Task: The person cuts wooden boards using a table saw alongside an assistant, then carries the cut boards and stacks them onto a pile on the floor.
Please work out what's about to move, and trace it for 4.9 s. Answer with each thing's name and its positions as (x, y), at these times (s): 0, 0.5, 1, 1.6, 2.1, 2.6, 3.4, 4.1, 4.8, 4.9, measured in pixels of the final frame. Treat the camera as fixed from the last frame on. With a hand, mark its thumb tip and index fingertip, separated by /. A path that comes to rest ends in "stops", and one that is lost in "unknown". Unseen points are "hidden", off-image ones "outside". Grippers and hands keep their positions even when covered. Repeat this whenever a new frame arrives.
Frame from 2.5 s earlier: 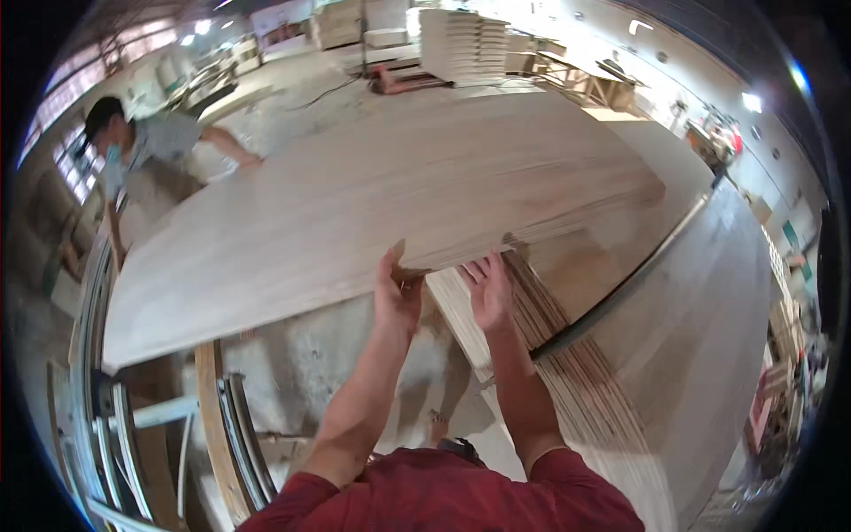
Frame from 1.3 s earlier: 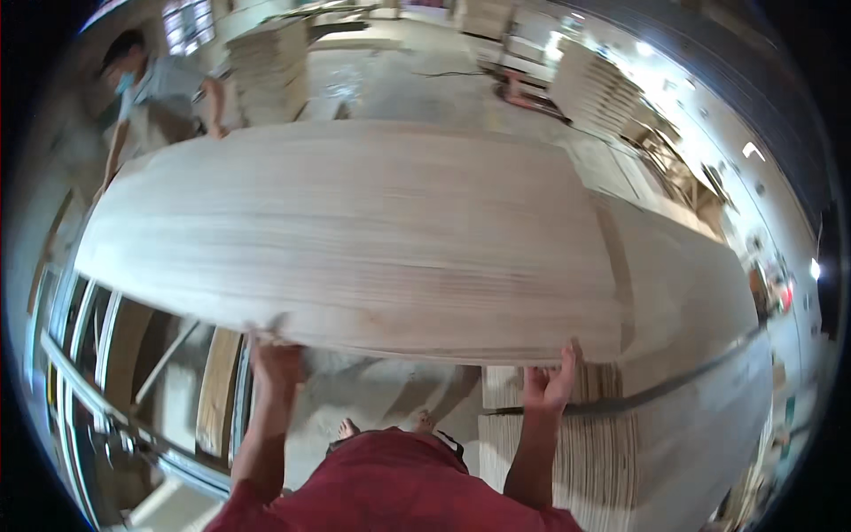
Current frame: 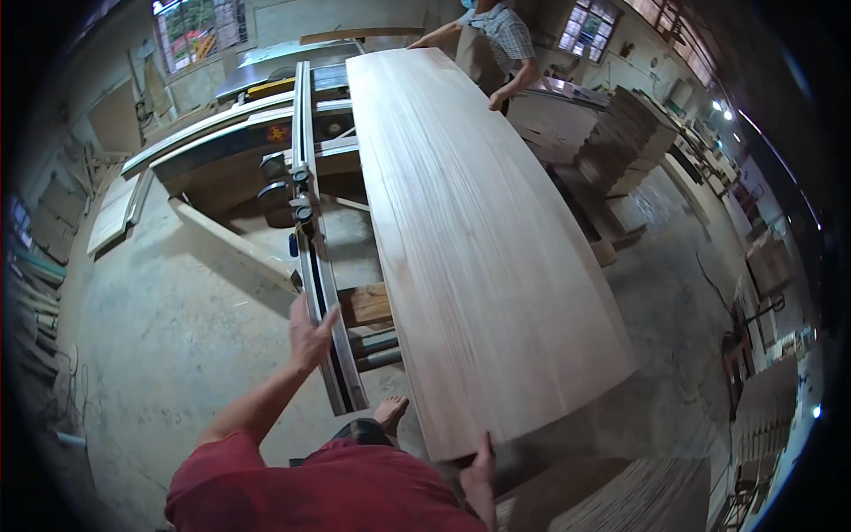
long pale wooden board: (459, 213) (429, 185) (438, 190) (425, 174) (409, 149) (400, 134) (389, 129) (403, 113) (387, 97) (375, 93)
left hand: (336, 309)/(311, 295) (317, 340)/(315, 337) (317, 349)/(305, 339) (383, 340)/(394, 357) (384, 317)/(385, 331) (377, 261)/(367, 271) (382, 274)/(392, 283) (346, 212)/(353, 216) (348, 192)/(360, 197) (342, 186)/(353, 190)
right hand: (477, 438)/(476, 432) (425, 356)/(412, 374) (530, 304)/(519, 316) (548, 290)/(538, 295) (534, 251)/(539, 251) (540, 226)/(539, 244) (533, 224)/(526, 239) (491, 181)/(486, 196) (459, 173)/(449, 185) (452, 166)/(442, 178)

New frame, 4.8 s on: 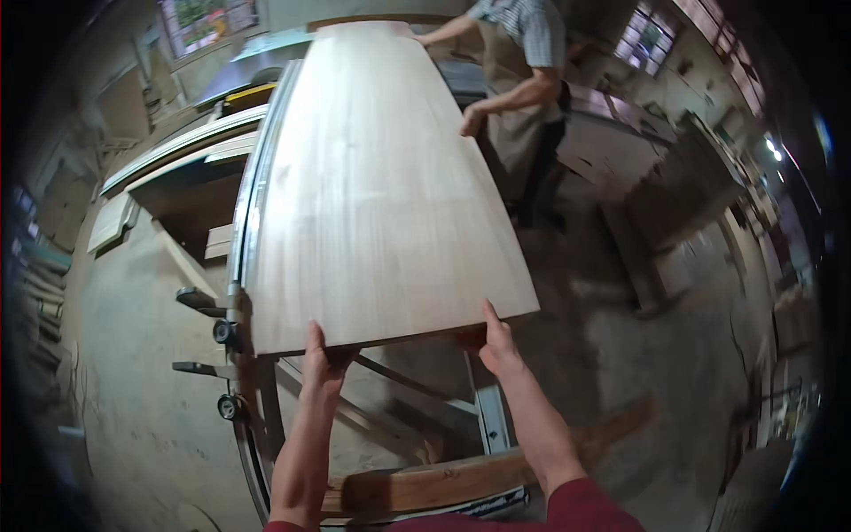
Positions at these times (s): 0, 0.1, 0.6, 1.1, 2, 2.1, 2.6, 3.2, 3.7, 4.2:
long pale wooden board: (372, 160) (357, 150) (355, 131) (353, 128) (353, 141) (351, 141) (355, 132) (346, 121) (352, 89) (352, 89)
left hand: (310, 322)/(332, 316) (301, 313)/(322, 307) (304, 275)/(323, 271) (304, 259)/(324, 257) (290, 258)/(318, 264) (294, 263)/(314, 273) (296, 254)/(324, 266) (304, 258)/(323, 270) (244, 471)/(241, 468) outside
right hand: (484, 301)/(467, 307) (475, 288)/(459, 293) (466, 253)/(454, 265) (462, 239)/(449, 257) (450, 235)/(431, 257) (438, 243)/(421, 264) (433, 239)/(420, 256) (418, 247)/(409, 263) (413, 438)/(413, 441) outside/(342, 528)

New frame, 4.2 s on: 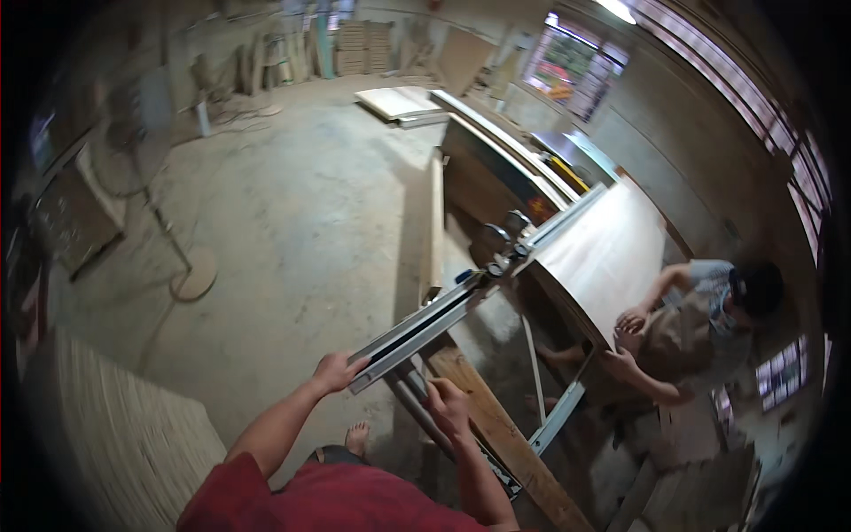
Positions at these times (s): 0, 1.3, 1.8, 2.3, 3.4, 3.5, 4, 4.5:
left hand: (365, 361)/(355, 362) (299, 270)/(299, 279) (209, 262)/(208, 265) (257, 183)/(256, 186) (361, 104)/(358, 107) (377, 95)/(375, 98) (396, 97)/(391, 93) (479, 112)/(479, 114)
right hand: (428, 384)/(428, 382) (312, 296)/(323, 302) (287, 161)/(294, 164) (337, 138)/(342, 144) (405, 82)/(407, 86) (412, 83)/(414, 86) (445, 88)/(447, 92) (478, 101)/(478, 107)

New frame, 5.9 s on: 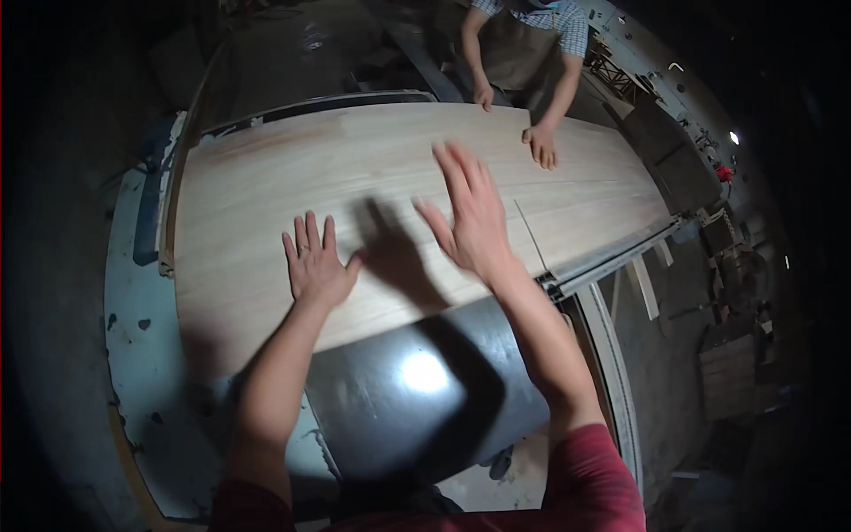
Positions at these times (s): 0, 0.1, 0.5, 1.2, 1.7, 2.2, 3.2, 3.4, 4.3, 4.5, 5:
long pale wooden board: (445, 213) (434, 211) (435, 219) (471, 231) (463, 232) hidden hidden hidden hidden hidden hidden
short cut wooden panel: hidden hidden hidden hidden hidden (364, 203) (353, 264) (346, 347) (441, 516) (459, 477) (449, 479)
left hand: (359, 252)/(326, 217) (358, 253)/(323, 218) (361, 265)/(330, 229) (352, 119)/(331, 129) (349, 124)/(330, 132) (348, 128)/(329, 138) (164, 379)/(158, 402) (157, 432)/(166, 446) outside (268, 531)/(258, 529) outside
right hand: (421, 202)/(445, 153) (387, 127)/(423, 87) (377, 180)/(405, 155) (375, 189)/(405, 162) (374, 192)/(403, 164) (373, 192)/(403, 167) (543, 322)/(561, 305) (569, 331)/(564, 346) (602, 453)/(588, 469) (599, 409)/(586, 416) (589, 413)/(569, 412)

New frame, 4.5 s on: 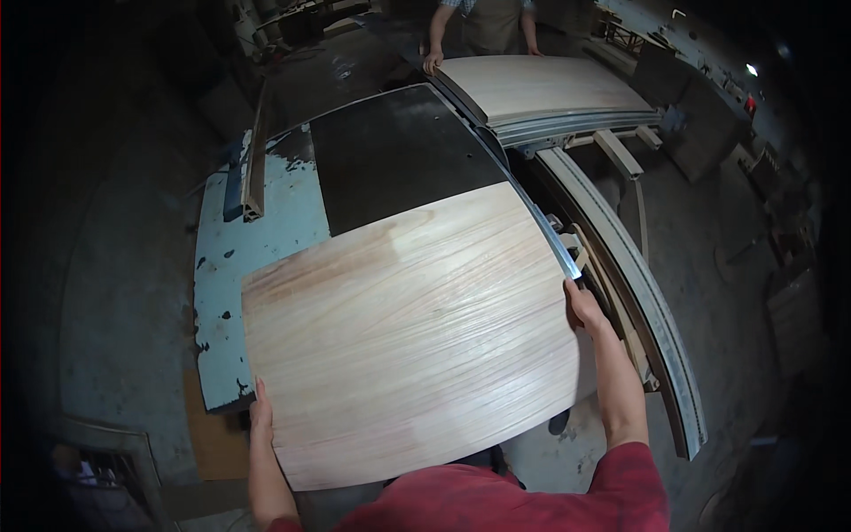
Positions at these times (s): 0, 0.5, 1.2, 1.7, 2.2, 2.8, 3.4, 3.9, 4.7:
short cut wooden panel: (412, 332) (404, 333) (459, 459) (570, 527) outside outside outside outside (667, 518)
left hand: (260, 377)/(263, 400) (261, 395)/(268, 407) (273, 458)/(283, 464) (432, 491)/(404, 484) (665, 475)/(644, 456) (742, 481)/(729, 466) (748, 484)/(740, 470) (752, 490)/(747, 473) (719, 531)/(719, 523)
right hand: (568, 280)/(570, 300) (559, 285)/(550, 297) (619, 479)/(603, 478) outside outside outside outside outside (613, 512)/(607, 491)

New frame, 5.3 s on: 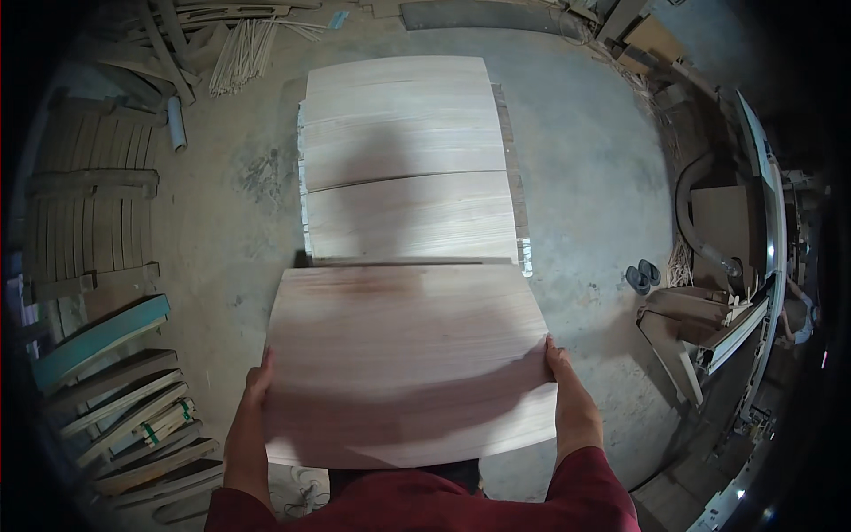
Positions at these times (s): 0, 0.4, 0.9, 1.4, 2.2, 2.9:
short cut wooden panel: (410, 359) (404, 278) (411, 254) (414, 249) (409, 252) (404, 244)
left hand: (269, 349)/(268, 372) (277, 291)/(275, 312) (297, 271)/(296, 288) (301, 272)/(312, 286) (326, 333)/(345, 335) (316, 336)/(327, 353)
right hand: (549, 336)/(558, 348) (535, 264)/(535, 283) (523, 248)/(523, 269) (525, 249)/(523, 269) (487, 316)/(471, 326) (483, 314)/(474, 332)

